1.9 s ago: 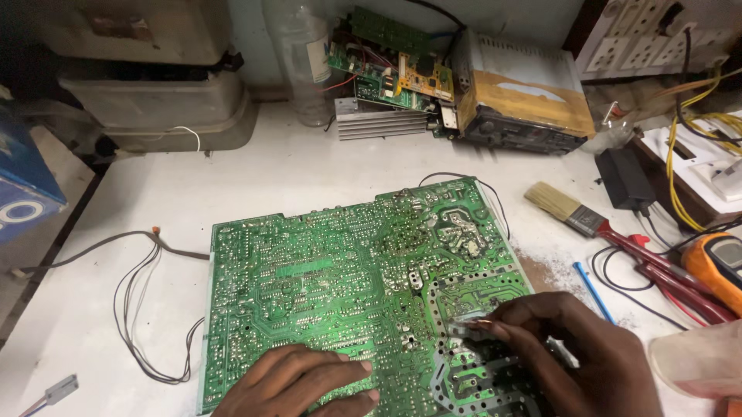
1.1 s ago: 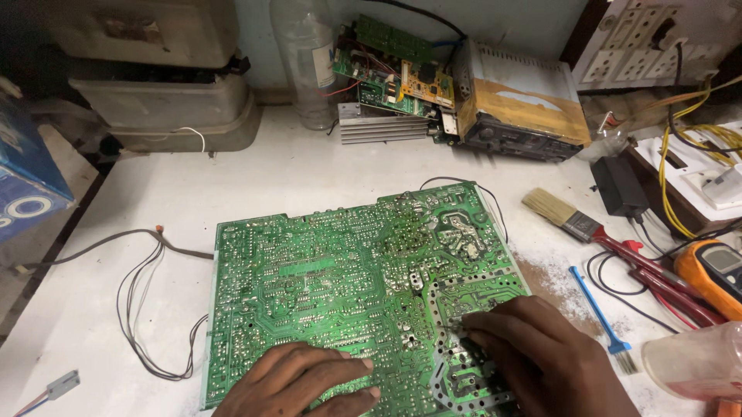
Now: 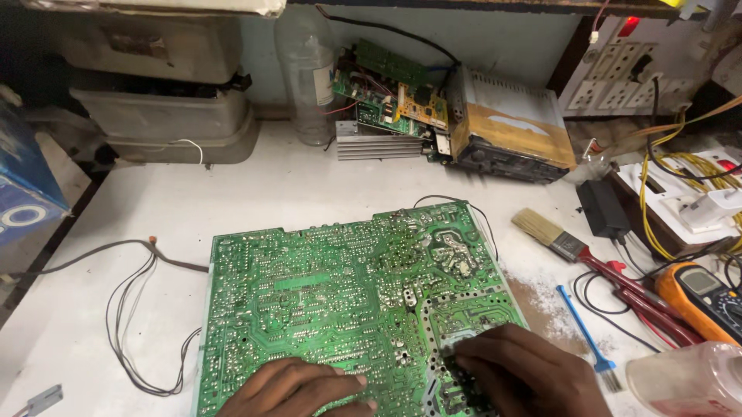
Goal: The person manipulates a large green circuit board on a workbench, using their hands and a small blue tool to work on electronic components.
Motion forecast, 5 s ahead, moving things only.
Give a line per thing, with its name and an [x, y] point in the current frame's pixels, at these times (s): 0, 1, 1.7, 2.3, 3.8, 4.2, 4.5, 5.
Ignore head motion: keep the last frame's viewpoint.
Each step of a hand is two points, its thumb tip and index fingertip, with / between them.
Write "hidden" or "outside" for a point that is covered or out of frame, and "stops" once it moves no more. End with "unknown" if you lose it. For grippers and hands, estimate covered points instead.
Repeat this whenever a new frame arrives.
left hand: outside/[367, 408] [344, 416]/[348, 386] outside outside outside/[360, 416] stops
right hand: [472, 358]/[467, 340] [453, 363]/[455, 353] [453, 369]/[453, 360] stops

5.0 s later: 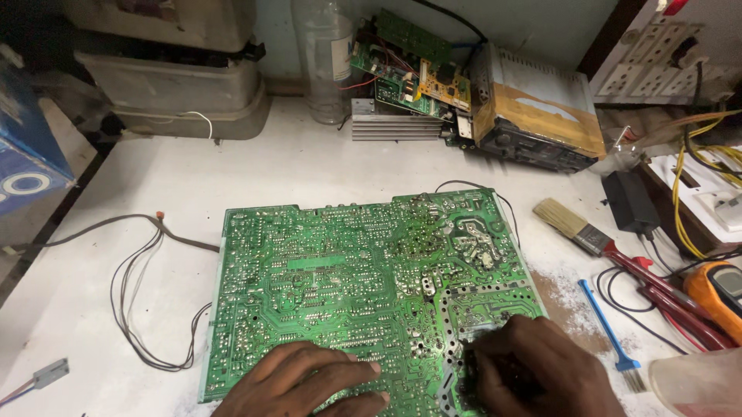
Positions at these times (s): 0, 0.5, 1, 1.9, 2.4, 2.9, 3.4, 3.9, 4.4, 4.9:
left hand: outside/[377, 403] outside/[378, 402] [365, 415]/[383, 400] [365, 414]/[386, 397] [367, 410]/[381, 389] [364, 410]/[381, 400] [365, 404]/[378, 386] stops
right hand: [479, 363]/[483, 356] [474, 370]/[477, 362] [470, 358]/[467, 348] [470, 345]/[471, 335] [468, 351]/[469, 342] [471, 349]/[472, 335] [466, 339]/[466, 327] stops

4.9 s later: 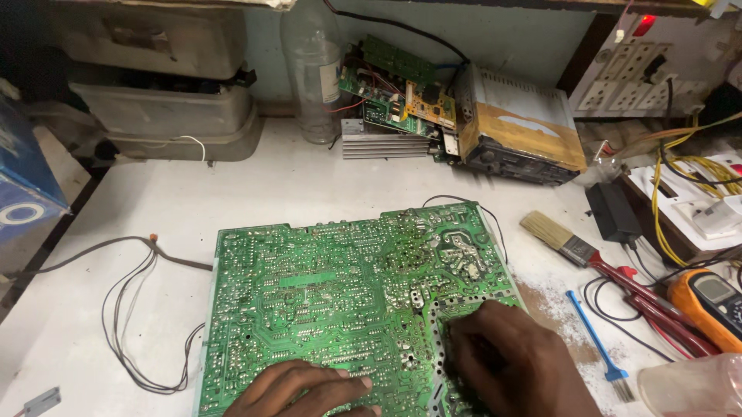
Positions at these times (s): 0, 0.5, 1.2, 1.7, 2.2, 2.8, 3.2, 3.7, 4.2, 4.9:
left hand: outside/[375, 404] outside outside/[355, 406] outside/[355, 402] outside/[351, 406] outside/[351, 405] outside/[351, 403] outside/[351, 400] outside/[357, 404] outside/[354, 405]
right hand: [456, 357]/[453, 347] [464, 346]/[456, 328] [454, 354]/[450, 344] [451, 343]/[449, 332] [455, 340]/[451, 329] [452, 344]/[450, 332] [453, 343]/[447, 332] [450, 331]/[449, 318] [453, 343]/[447, 325] [456, 337]/[453, 322]

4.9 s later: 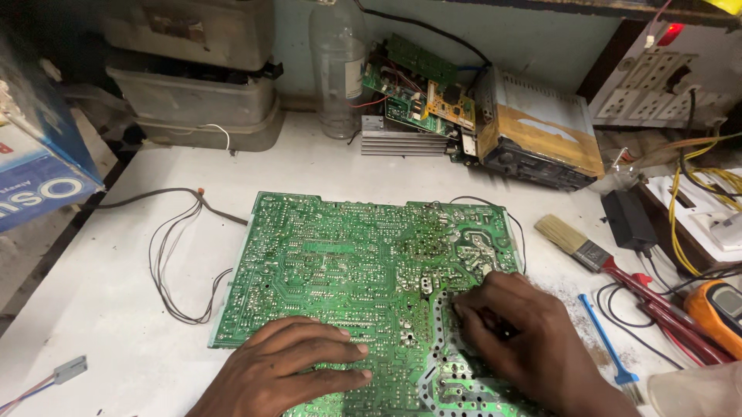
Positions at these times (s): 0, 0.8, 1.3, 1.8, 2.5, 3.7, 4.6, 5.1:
left hand: [344, 407]/[363, 378] [346, 409]/[364, 381] [346, 409]/[365, 379] [347, 406]/[364, 380] [347, 408]/[366, 381] outside/[362, 381] [345, 395]/[358, 380] [343, 395]/[359, 379]
right hand: [465, 321]/[463, 307] [466, 324]/[467, 312] [461, 325]/[462, 311] [459, 327]/[458, 311] [470, 324]/[470, 308] [467, 323]/[465, 304] [462, 360]/[454, 340] [474, 327]/[466, 317]

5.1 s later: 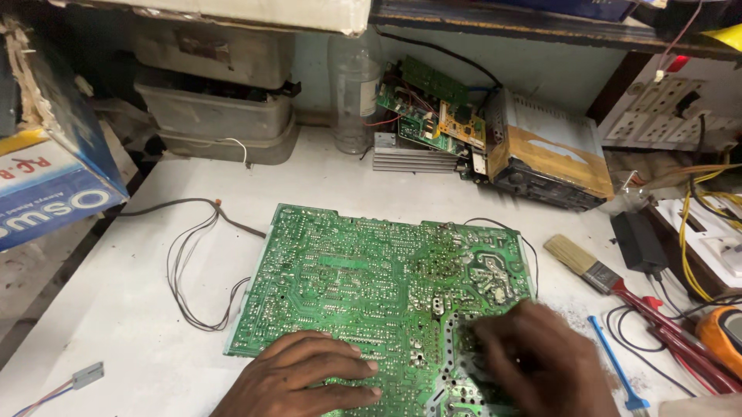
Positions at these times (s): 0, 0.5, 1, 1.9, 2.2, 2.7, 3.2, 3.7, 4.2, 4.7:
small blue brush: [620, 372] [623, 364] [624, 359] [495, 302] [515, 312] [503, 285] [508, 278] [628, 274] [635, 361] [635, 361]
left hand: [353, 414]/[368, 397] [354, 405]/[366, 395] [355, 401]/[366, 382] [351, 407]/[369, 391] [353, 407]/[368, 395] [356, 412]/[370, 399] [353, 410]/[369, 398] [349, 408]/[366, 394] [346, 396]/[349, 376] [353, 397]/[367, 390]
right hand: [483, 350]/[476, 339] [562, 334]/[565, 322] [594, 389]/[599, 373] [523, 303]/[519, 279] [517, 315]/[514, 294] [493, 323]/[486, 307] [465, 364]/[458, 346] [525, 336]/[520, 321] [599, 400]/[596, 391] [587, 386]/[583, 377]

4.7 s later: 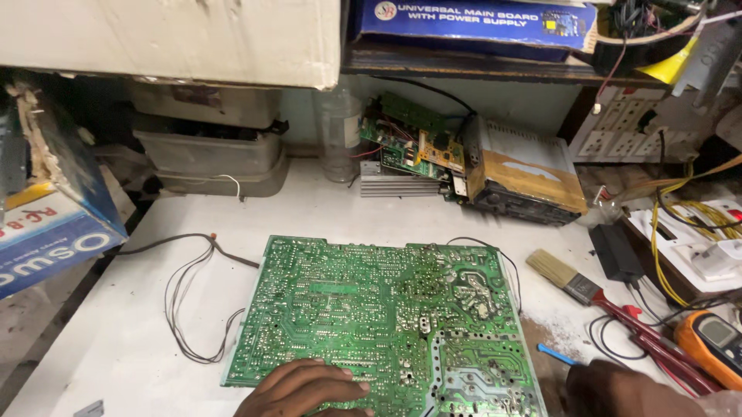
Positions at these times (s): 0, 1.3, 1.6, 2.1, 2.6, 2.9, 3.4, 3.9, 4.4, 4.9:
small metal scraper blade: hidden [518, 350] [511, 350] [489, 347] [472, 341] [469, 346] [510, 326] [465, 339] [466, 347] [456, 363]
right hand: [584, 397]/[580, 388] [522, 356]/[515, 339] [517, 363]/[510, 341] [488, 357]/[483, 340] [467, 349]/[464, 337] [463, 352]/[462, 342] [505, 330]/[506, 318] [467, 346]/[465, 328] [462, 353]/[461, 343] [457, 371]/[455, 358]

